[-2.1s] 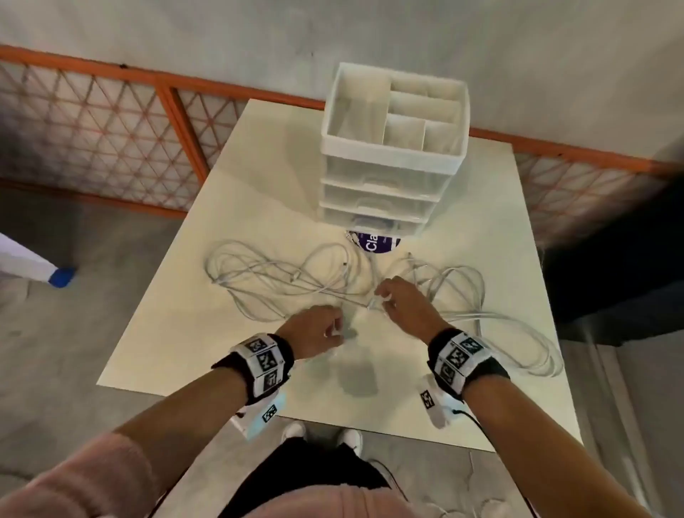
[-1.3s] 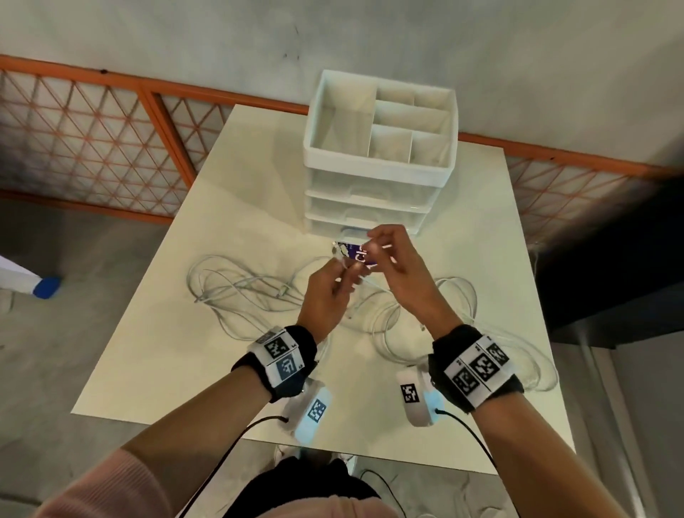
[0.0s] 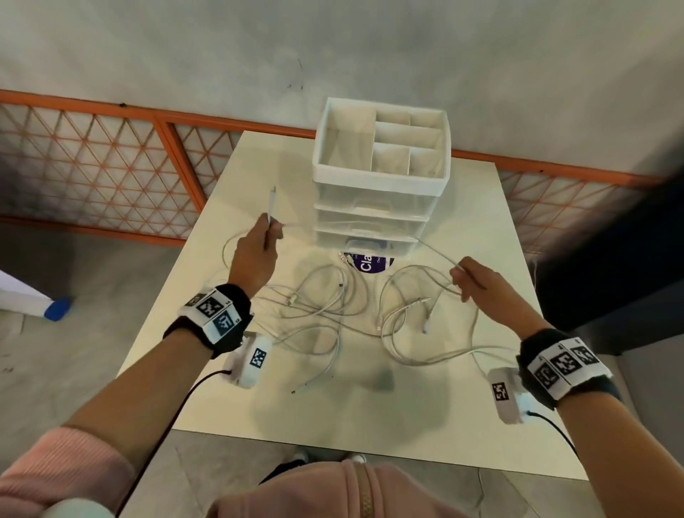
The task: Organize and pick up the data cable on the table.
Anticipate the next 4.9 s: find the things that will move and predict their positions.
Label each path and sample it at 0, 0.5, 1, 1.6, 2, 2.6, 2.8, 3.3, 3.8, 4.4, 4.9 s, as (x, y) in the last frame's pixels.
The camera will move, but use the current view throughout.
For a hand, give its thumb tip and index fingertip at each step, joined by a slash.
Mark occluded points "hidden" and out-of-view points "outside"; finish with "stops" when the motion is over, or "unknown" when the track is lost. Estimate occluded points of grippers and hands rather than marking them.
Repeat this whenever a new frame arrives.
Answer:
bunch of white data cables: (358, 304) (357, 307) (354, 310) (356, 324) (346, 333) (345, 324) (344, 326) (346, 325) (345, 321) (346, 320) (320, 312)
left hand: (274, 225)/(279, 234) (339, 224)/(354, 227) (269, 191)/(290, 204) (304, 309)/(306, 331) (322, 303)/(304, 334) (331, 261)/(337, 274) (337, 247)/(346, 262) (322, 232)/(319, 245) (302, 225)/(308, 246) (298, 212)/(301, 240) (256, 188)/(261, 220)
right hand: (453, 272)/(456, 284) (367, 242)/(367, 257) (423, 282)/(418, 295) (444, 319)/(447, 351) (386, 344)/(395, 345) (351, 308)/(353, 302) (348, 300)/(353, 298) (421, 288)/(430, 313) (417, 270)/(442, 300) (405, 330)/(399, 289) (340, 314)/(358, 324)

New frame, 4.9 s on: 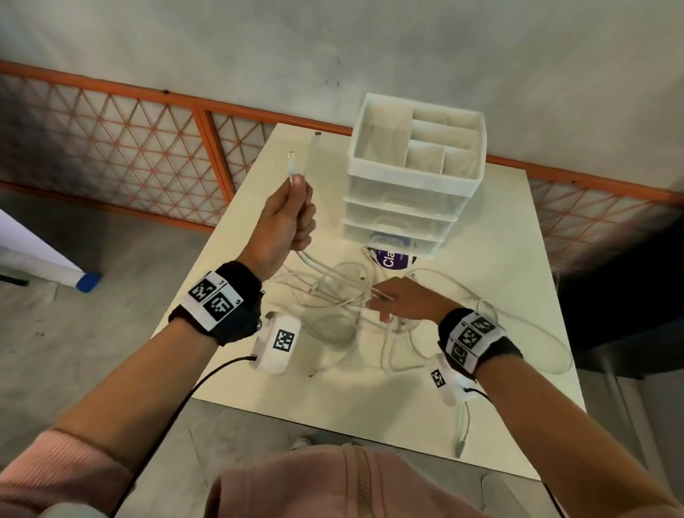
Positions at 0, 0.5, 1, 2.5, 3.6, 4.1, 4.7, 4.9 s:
bunch of white data cables: (347, 299) (364, 303) (365, 298) (357, 315) (353, 295) (359, 281) (384, 288) (386, 292)
left hand: (299, 174)/(301, 205) (385, 280)/(388, 253) (363, 236)/(355, 246) (319, 275)/(299, 287) (360, 206)/(357, 232) (307, 144)/(310, 175) (372, 203)/(359, 214) (349, 157)/(347, 176)
right hand: (364, 304)/(381, 315) (378, 285)/(388, 291) (418, 281)/(426, 280) (348, 362)/(342, 357) (323, 301)/(323, 268) (367, 261)/(372, 261) (401, 183)/(399, 185) (395, 246)/(402, 263)

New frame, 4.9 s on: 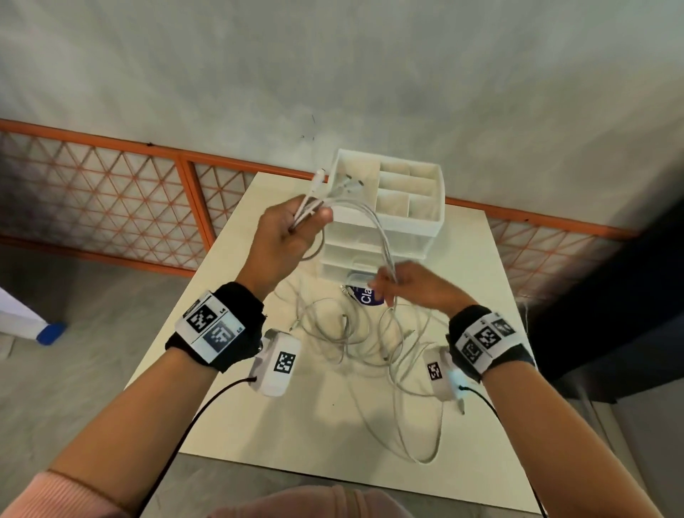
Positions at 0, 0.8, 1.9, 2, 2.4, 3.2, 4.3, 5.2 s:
bunch of white data cables: (363, 326) (363, 325) (362, 305) (362, 322) (360, 369) (349, 367) (352, 358) (350, 351)
left hand: (325, 207)/(324, 222) (338, 236)/(342, 254) (315, 240)/(297, 267) (319, 262)/(294, 285) (310, 380)/(294, 382) (321, 298)/(310, 315) (326, 255)/(312, 271) (274, 263)/(263, 283)
right hand: (369, 283)/(377, 298) (372, 255)/(393, 288) (434, 251)/(447, 259) (431, 291)/(449, 287) (407, 394)/(422, 423) (392, 285)/(388, 284) (384, 274)/(395, 302) (462, 263)/(459, 275)

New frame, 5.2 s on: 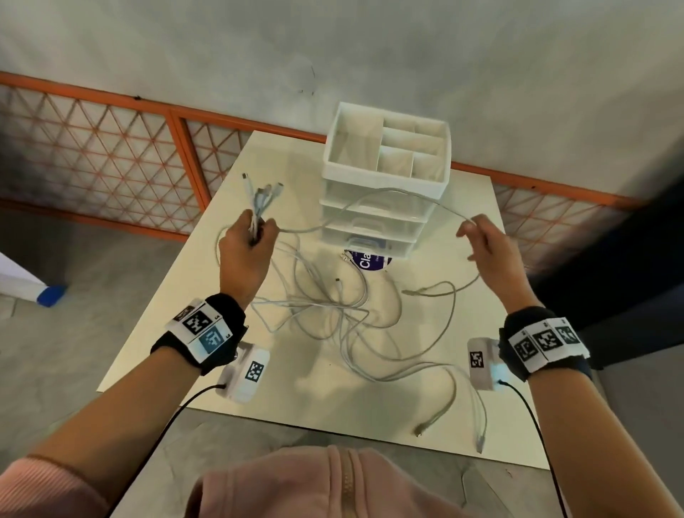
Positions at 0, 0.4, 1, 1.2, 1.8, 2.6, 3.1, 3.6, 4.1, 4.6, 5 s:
bunch of white data cables: (347, 312) (343, 317) (315, 328) (306, 328) (319, 320) (287, 317) (301, 323) (317, 320) (320, 330) (311, 329) (307, 328)
left hand: (269, 221)/(259, 240) (291, 295)/(281, 302) (267, 316)/(256, 318) (257, 286)/(247, 306) (300, 268)/(281, 274) (199, 226)/(192, 249) (261, 239)/(259, 250) (271, 239)/(263, 252) (272, 325)/(260, 298) (290, 280)/(267, 279) (273, 258)/(268, 283)
right hand: (466, 225)/(462, 237) (421, 327)/(430, 340) (371, 302)/(375, 303) (384, 290)/(385, 272) (305, 242)/(306, 236) (303, 281)/(299, 285) (277, 254)/(283, 259) (368, 259)/(355, 236) (429, 338)/(415, 336) (362, 288)/(371, 282) (360, 291)/(356, 295)

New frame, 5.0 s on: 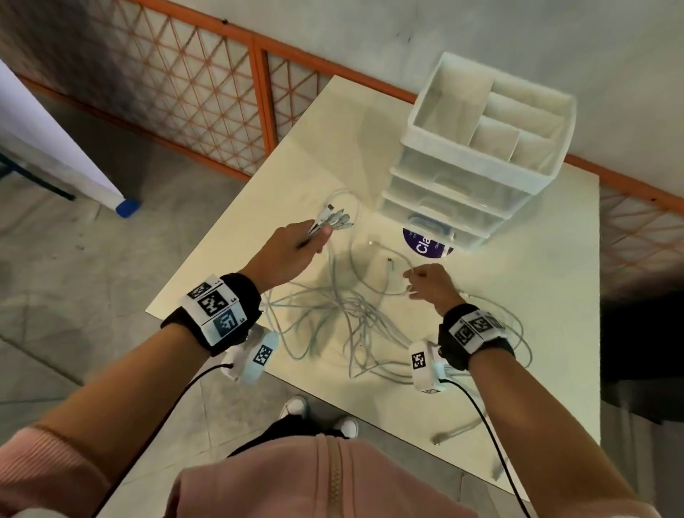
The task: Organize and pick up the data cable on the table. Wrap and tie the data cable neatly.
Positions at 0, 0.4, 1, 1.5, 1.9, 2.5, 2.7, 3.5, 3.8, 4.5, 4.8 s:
bunch of white data cables: (347, 304) (358, 306) (382, 310) (401, 304) (398, 309) (402, 312) (405, 313) (414, 316) (413, 320) (411, 321) (411, 314)
left hand: (328, 225)/(317, 250) (367, 179)/(350, 207) (417, 208)/(430, 210) (450, 204)/(440, 236) (445, 205)/(447, 235) (445, 198)/(455, 216) (444, 185)/(449, 202) (470, 195)/(471, 214) (484, 215)/(488, 222) (472, 215)/(465, 227) (471, 203)/(459, 208)
right hand: (411, 277)/(405, 279) (358, 253)/(362, 245) (447, 191)/(431, 208) (487, 171)/(475, 169) (505, 170)/(491, 171) (505, 167)/(484, 177) (510, 161)/(487, 172) (513, 154)/(493, 177) (519, 161)/(490, 166) (512, 160)/(484, 175) (502, 152)/(483, 173)

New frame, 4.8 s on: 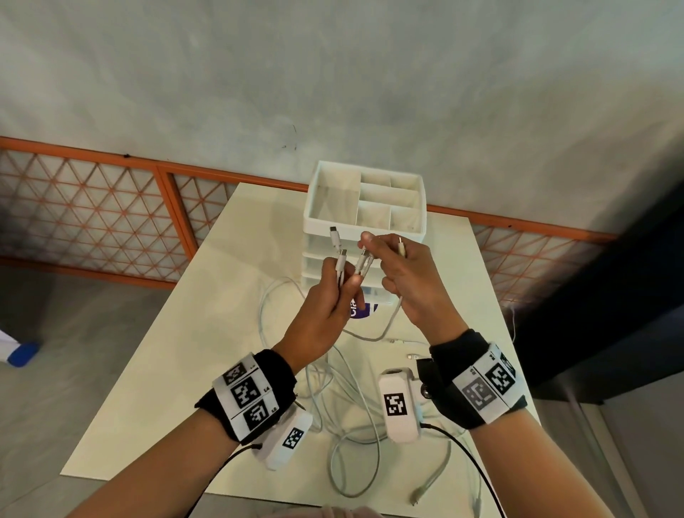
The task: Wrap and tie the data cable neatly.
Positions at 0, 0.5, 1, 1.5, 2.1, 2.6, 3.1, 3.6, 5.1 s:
bunch of white data cables: (340, 379) (340, 377) (337, 367) (337, 358) (338, 353) (333, 354) (338, 360) (332, 360) (365, 321)
left hand: (359, 274)/(353, 279) (340, 252)/(344, 253) (346, 251)/(343, 259) (342, 246)/(341, 250) (324, 245)/(333, 265) (346, 250)/(363, 258) (323, 236)/(339, 245) (344, 235)/(334, 207) (320, 285)/(298, 299)
right hand: (367, 234)/(362, 249) (352, 235)/(356, 250) (362, 222)/(346, 233) (348, 234)/(333, 226) (381, 216)/(362, 224) (347, 225)/(324, 232) (348, 227)/(330, 234) (349, 232)/(326, 232) (334, 290)/(351, 293)

